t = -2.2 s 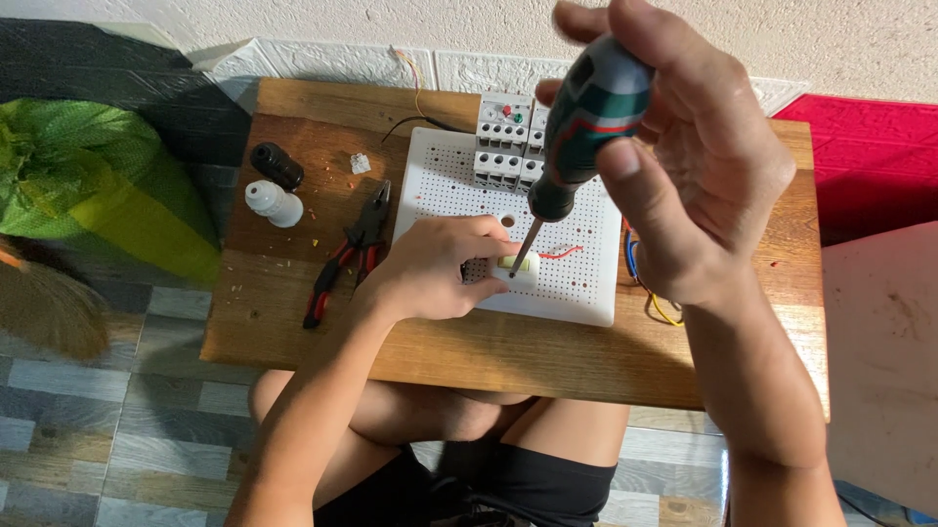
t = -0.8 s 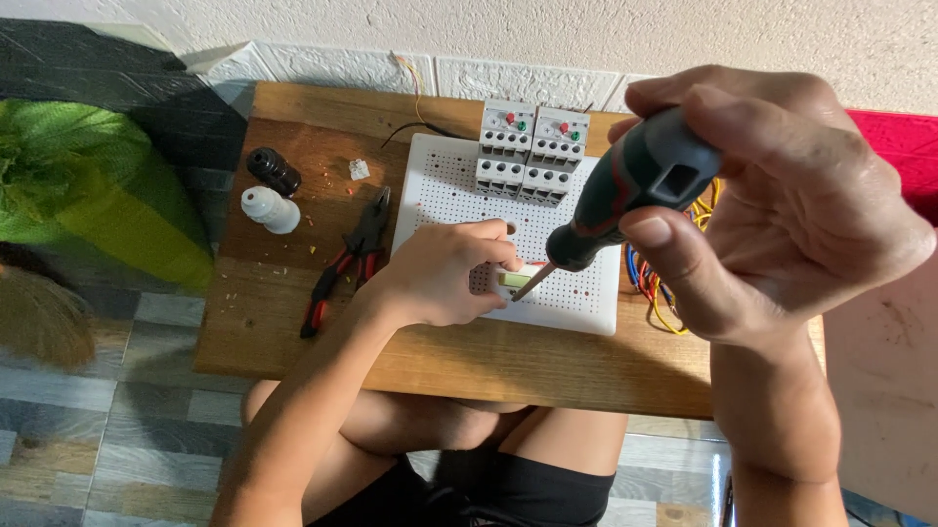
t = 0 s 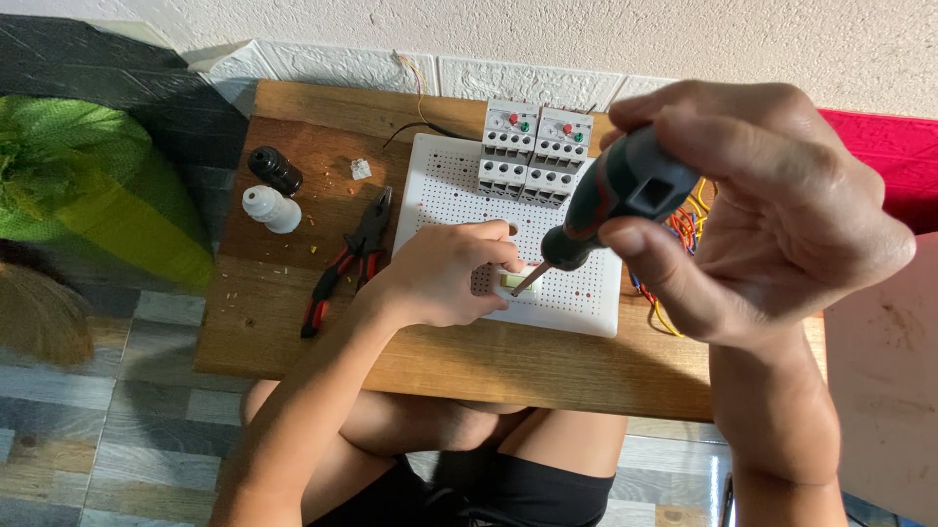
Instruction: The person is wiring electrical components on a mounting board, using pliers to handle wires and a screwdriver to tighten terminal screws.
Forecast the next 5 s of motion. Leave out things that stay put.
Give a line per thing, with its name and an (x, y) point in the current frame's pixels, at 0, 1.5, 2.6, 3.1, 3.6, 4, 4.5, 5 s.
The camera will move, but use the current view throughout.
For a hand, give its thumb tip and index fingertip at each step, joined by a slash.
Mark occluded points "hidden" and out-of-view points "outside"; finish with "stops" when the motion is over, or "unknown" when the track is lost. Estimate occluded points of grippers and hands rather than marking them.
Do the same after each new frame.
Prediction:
green-handled screwdriver: (604, 208) (595, 237) (614, 221) (591, 244) (588, 241) (593, 232) (595, 228) (583, 263)
left hand: (503, 300)/(503, 289) (496, 297)/(496, 277) (500, 290)/(534, 275) (508, 300)/(533, 277) (507, 300)/(531, 277) (508, 302)/(535, 275) (508, 300)/(535, 282) (516, 304)/(524, 289)
right hand: (614, 227)/(683, 132) (658, 255)/(620, 181) (589, 222)/(669, 129) (632, 273)/(629, 181) (646, 258)/(616, 169) (577, 222)/(637, 156) (647, 249)/(633, 157) (515, 311)/(634, 206)

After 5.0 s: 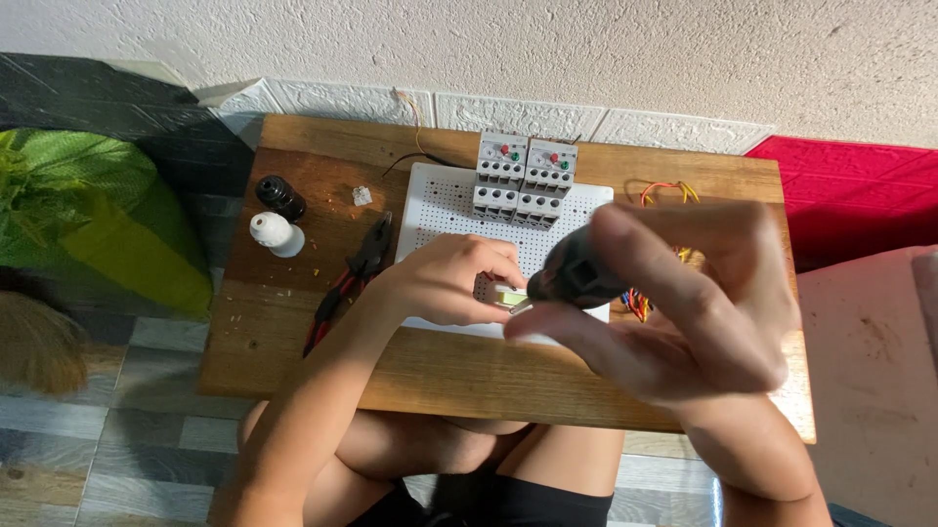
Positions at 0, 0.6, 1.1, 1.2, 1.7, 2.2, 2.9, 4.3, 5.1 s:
green-handled screwdriver: (569, 274) (580, 258) (573, 246) (569, 249) (578, 244) (582, 236) (574, 233) (560, 283) (565, 281)
right hand: (510, 320)/(609, 223) (532, 254)/(622, 211) (595, 280)/(613, 193) (580, 286)/(606, 201) (524, 294)/(621, 190) (556, 238)/(619, 181) (564, 241)/(603, 181) (598, 299)/(596, 269) (585, 314)/(605, 266)

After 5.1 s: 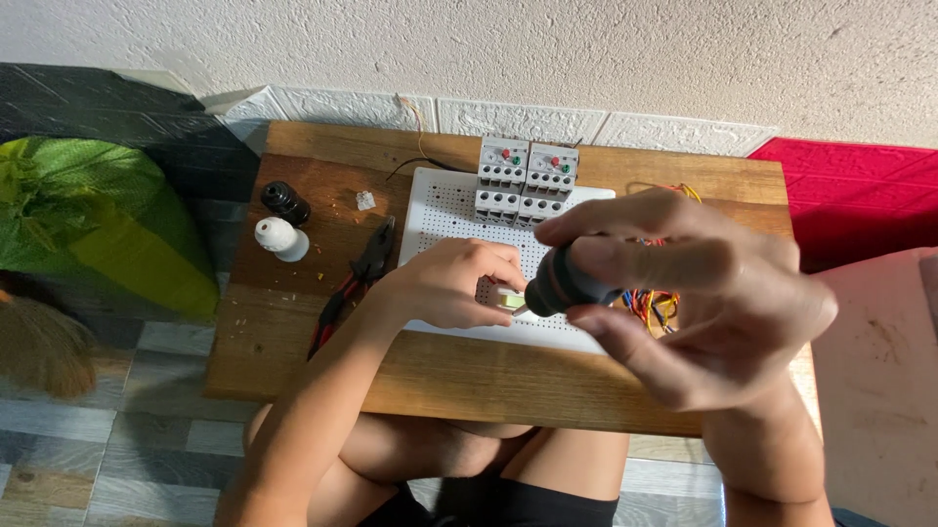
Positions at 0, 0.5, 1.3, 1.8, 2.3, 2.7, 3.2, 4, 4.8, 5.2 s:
green-handled screwdriver: (560, 283) (543, 305) (560, 276) (566, 276) (553, 266) (555, 272) (622, 223) (608, 215) (603, 225) (598, 219)
right hand: (579, 315)/(599, 267) (529, 380)/(544, 281) (569, 324)/(565, 237) (500, 318)/(597, 231) (538, 298)/(575, 235) (572, 299)/(568, 241) (612, 230)/(692, 149) (585, 221)/(653, 145) (538, 249)/(660, 173) (526, 222)/(638, 164)

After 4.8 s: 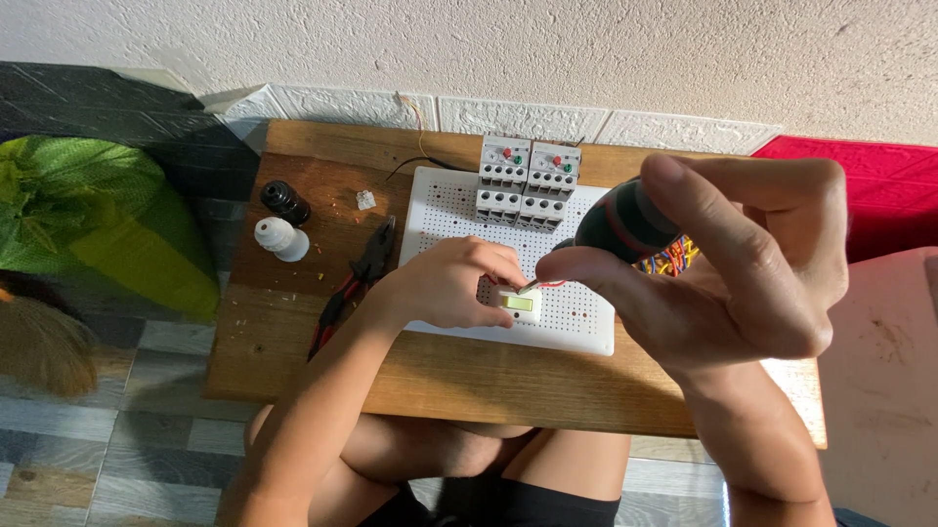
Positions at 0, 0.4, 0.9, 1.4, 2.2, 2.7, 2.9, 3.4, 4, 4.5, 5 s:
green-handled screwdriver: (607, 228) (601, 222) (560, 213) (554, 245) (591, 200) (570, 233) (555, 253) (564, 225) (576, 216) (581, 199) (563, 233)
left hand: (506, 322)/(518, 303) (508, 323)/(506, 308) (507, 322)/(505, 306) (504, 325)/(499, 302) (505, 323)/(505, 305) (518, 333)/(496, 307) (511, 334)/(508, 306) (520, 333)/(502, 299) (522, 336)/(527, 291) (520, 337)/(515, 305) (517, 339)/(507, 310)
right hand: (540, 251)/(665, 176) (528, 224)/(643, 166) (592, 200)/(578, 139) (576, 251)/(568, 204) (558, 201)/(608, 129) (518, 294)/(577, 167) (590, 263)/(552, 206) (502, 264)/(570, 168) (497, 225)/(580, 153) (554, 210)/(596, 116) (596, 238)/(566, 173)

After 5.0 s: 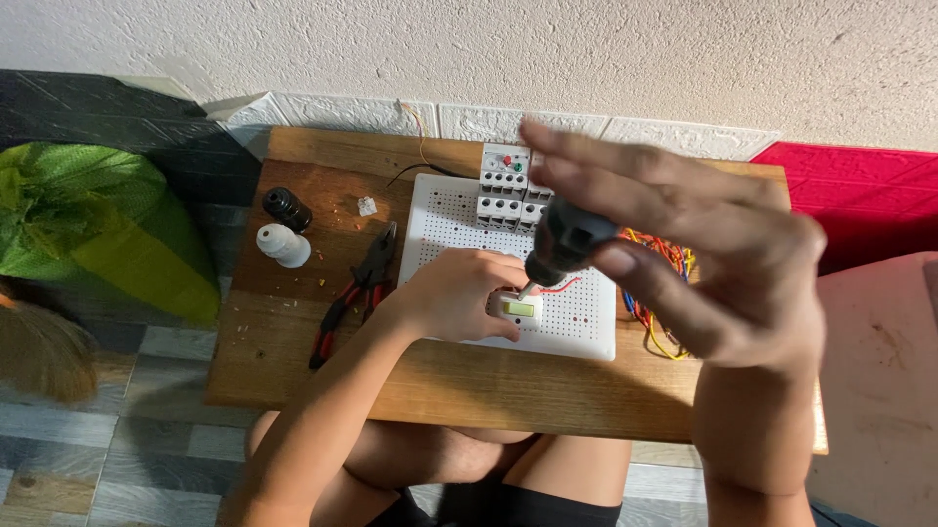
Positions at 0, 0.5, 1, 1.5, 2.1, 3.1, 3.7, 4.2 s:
green-handled screwdriver: (561, 242) (574, 236) (566, 227) (556, 247) (544, 253) (573, 229) (565, 250) (560, 258)
left hand: (517, 344)/(507, 315) (520, 338)/(527, 295) (520, 343)/(503, 313) (516, 342)/(510, 313) (517, 340)/(499, 310) (519, 344)/(495, 310) (517, 345)/(505, 308) (517, 339)/(507, 310)
right hand: (594, 246)/(564, 183) (502, 255)/(582, 171) (529, 236)/(567, 168) (589, 247)/(565, 176) (579, 247)/(539, 195) (521, 253)/(582, 162) (578, 267)/(571, 198) (532, 313)/(551, 187)

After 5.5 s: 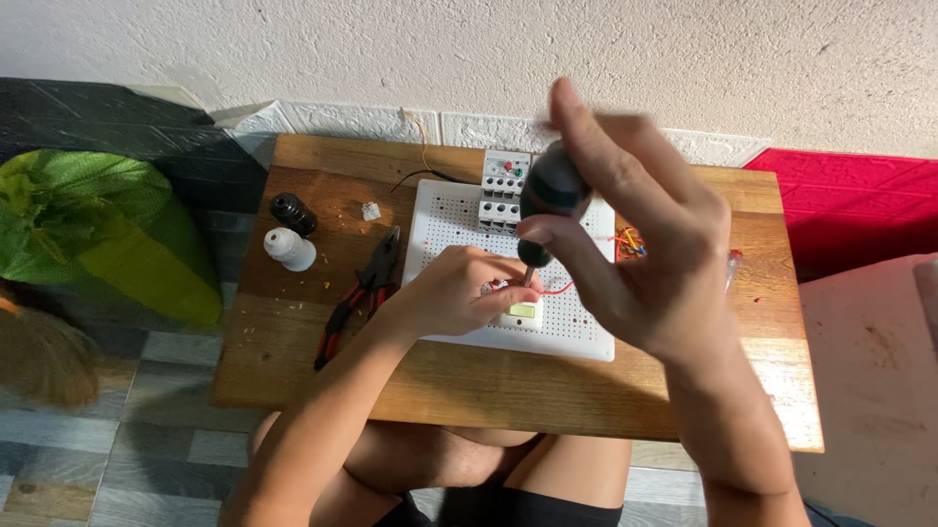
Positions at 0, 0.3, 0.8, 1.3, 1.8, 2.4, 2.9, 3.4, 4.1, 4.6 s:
green-handled screwdriver: (547, 202) (537, 195) (456, 132) (453, 132) (412, 121) (420, 121) (442, 119) (485, 171) (461, 204) (504, 218)
left hand: (536, 297)/(530, 305) (531, 295)/(537, 295) (511, 255)/(513, 264) (506, 253)/(509, 262) (485, 225)/(493, 231) (489, 228)/(496, 234) (481, 250)/(485, 257) (482, 281)/(465, 291) (486, 286)/(478, 291) (486, 291)/(477, 267)
right hand: (522, 217)/(579, 98) (305, 485)/(309, 480) (273, 508)/(270, 491) outside/(297, 481) (480, 350)/(503, 315) (481, 351)/(503, 312) (495, 339)/(506, 310) (513, 239)/(505, 238) (472, 292)/(468, 246) (463, 279)/(465, 268)

